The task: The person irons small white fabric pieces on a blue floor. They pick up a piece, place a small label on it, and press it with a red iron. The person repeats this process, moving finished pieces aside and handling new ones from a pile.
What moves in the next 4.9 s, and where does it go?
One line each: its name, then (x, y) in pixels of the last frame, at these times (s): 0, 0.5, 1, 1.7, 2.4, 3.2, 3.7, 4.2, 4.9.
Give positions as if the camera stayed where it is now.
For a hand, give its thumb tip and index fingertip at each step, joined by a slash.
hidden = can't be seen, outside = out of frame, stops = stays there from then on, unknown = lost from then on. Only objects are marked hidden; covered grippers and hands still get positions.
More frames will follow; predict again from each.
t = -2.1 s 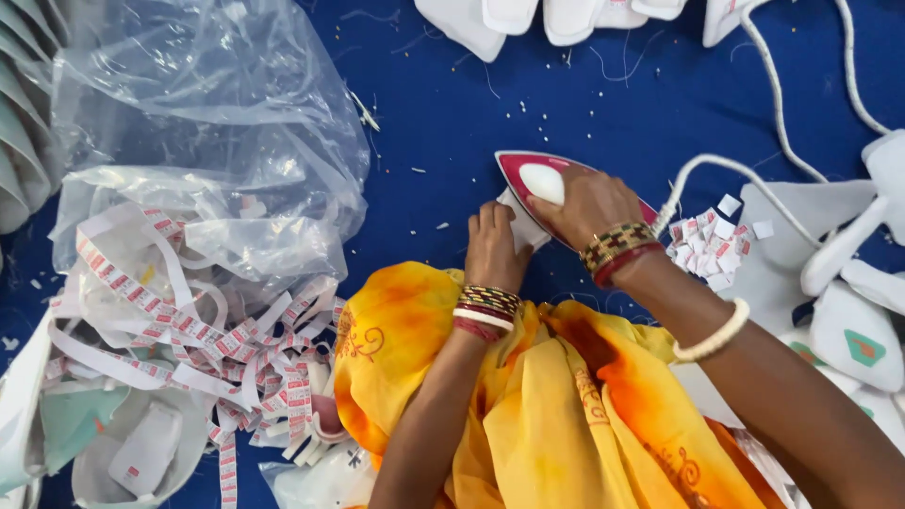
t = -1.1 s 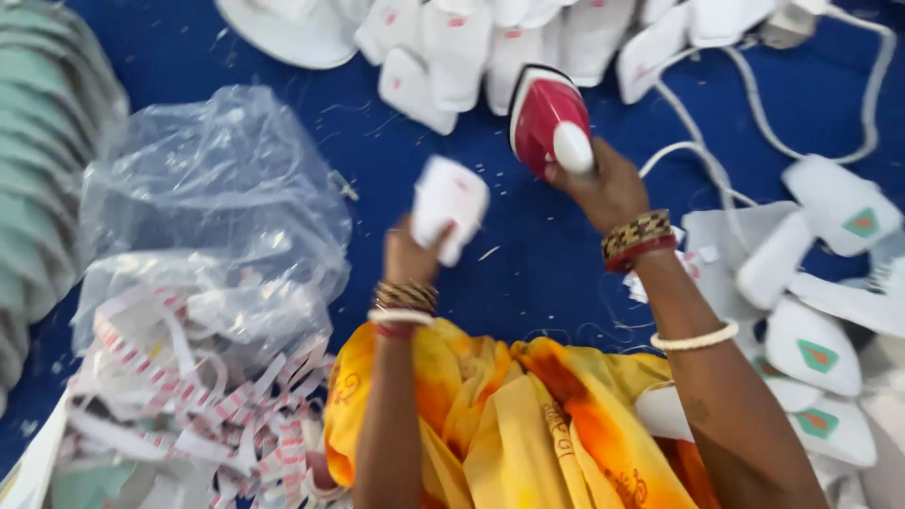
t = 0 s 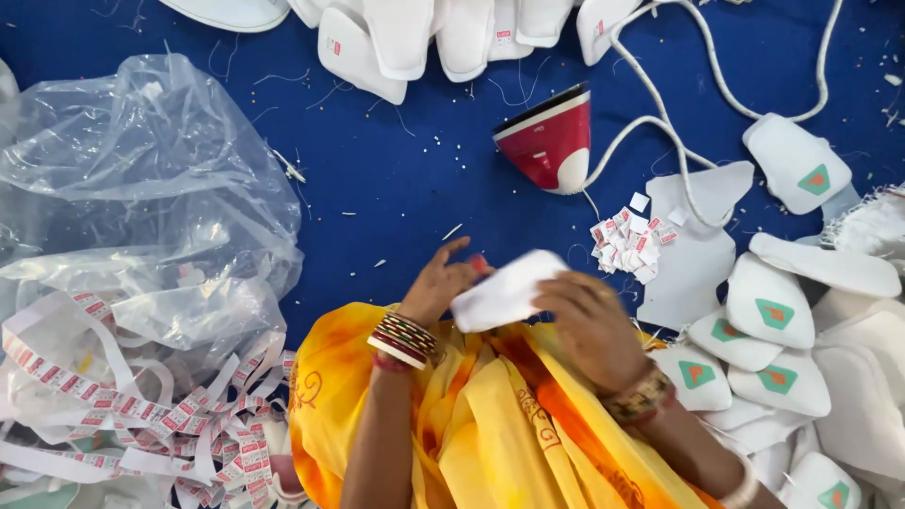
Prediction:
red and white iron: (547, 141) (547, 141) (547, 141) (547, 141) (547, 141) (511, 147) (499, 190) (507, 190) (479, 202)
white fabric piece: (509, 291) (459, 232) (457, 230) (449, 227) (449, 228) (456, 233) stops
small red and white label: hidden (670, 223) (482, 231) (461, 217) (464, 216) (465, 222) hidden hidden hidden
left hand: (472, 268)/(468, 243) (459, 264)/(442, 238) (469, 268)/(460, 238) (470, 264)/(460, 221) (467, 262)/(463, 222) (469, 268)/(467, 224) (474, 271)/(467, 223) (476, 273)/(468, 223) (465, 270)/(455, 244)
right hand: (558, 318)/(538, 302) (669, 226)/(669, 219) (490, 231)/(492, 218) (469, 216)/(467, 207) (469, 211)/(466, 206) (486, 149)/(518, 131) (455, 207)/(496, 183) (464, 208)/(503, 182) (444, 209)/(483, 185)

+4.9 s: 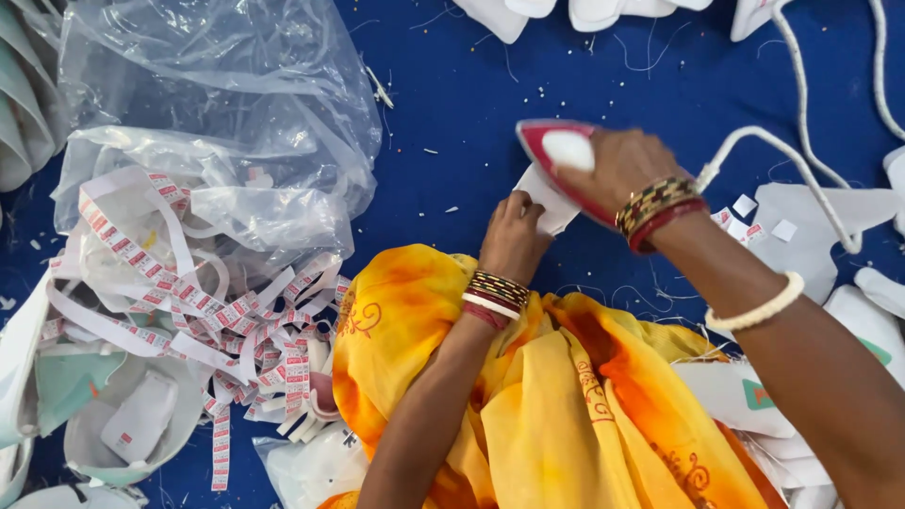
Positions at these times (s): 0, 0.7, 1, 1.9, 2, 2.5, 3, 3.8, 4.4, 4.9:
red and white iron: (583, 170) (585, 194) (572, 162) (693, 84) (687, 88) (683, 78) stops
white fabric piece: (546, 199) (535, 211) (540, 211) outside outside hidden hidden hidden hidden hidden
white fabric piece with green logo: (896, 177) (896, 177) (896, 177) (896, 177) (896, 177) outside (597, 249) (557, 201) stops
small red and white label: hidden hidden hidden hidden hidden hidden hidden (695, 221) (571, 188) (570, 185)
left hand: (546, 238)/(544, 208) (531, 226)/(519, 210) (533, 229)/(516, 208) outside outside (534, 216)/(536, 202) (586, 245)/(588, 214) (555, 233)/(547, 206) (555, 231)/(560, 194) (553, 230)/(568, 187)
right hand: (552, 167)/(596, 152) (551, 178)/(592, 169) (535, 160)/(581, 146) (673, 140)/(697, 108) (678, 149)/(716, 114) outside (652, 258)/(638, 229) (708, 212)/(705, 206) (575, 184)/(576, 179) (571, 176)/(571, 175)

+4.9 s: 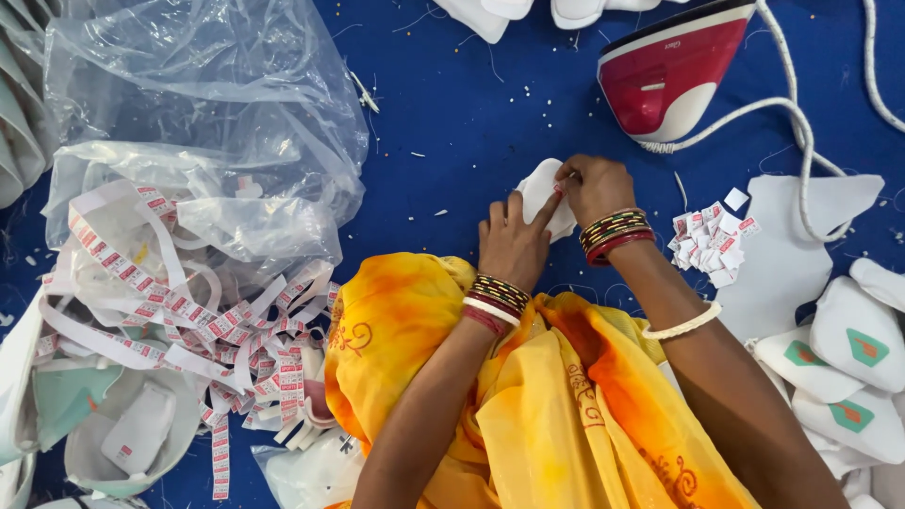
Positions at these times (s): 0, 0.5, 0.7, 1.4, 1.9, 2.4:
red and white iron: (672, 76) (672, 76) (674, 56) (603, 164) (588, 186) (590, 195)
white fabric piece with green logo: (549, 198) (556, 198) (556, 199) (554, 204) (546, 212) (538, 216)
left hand: (544, 234)/(558, 190) (545, 235)/(557, 194) (545, 237)/(557, 196) (544, 238)/(556, 195) (548, 241)/(523, 202) (548, 237)/(512, 202)
right hand: (561, 179)/(561, 178) (625, 165)/(669, 153) (657, 110)/(685, 77) (556, 169)/(603, 160) (548, 193)/(592, 179) (545, 197)/(589, 182)

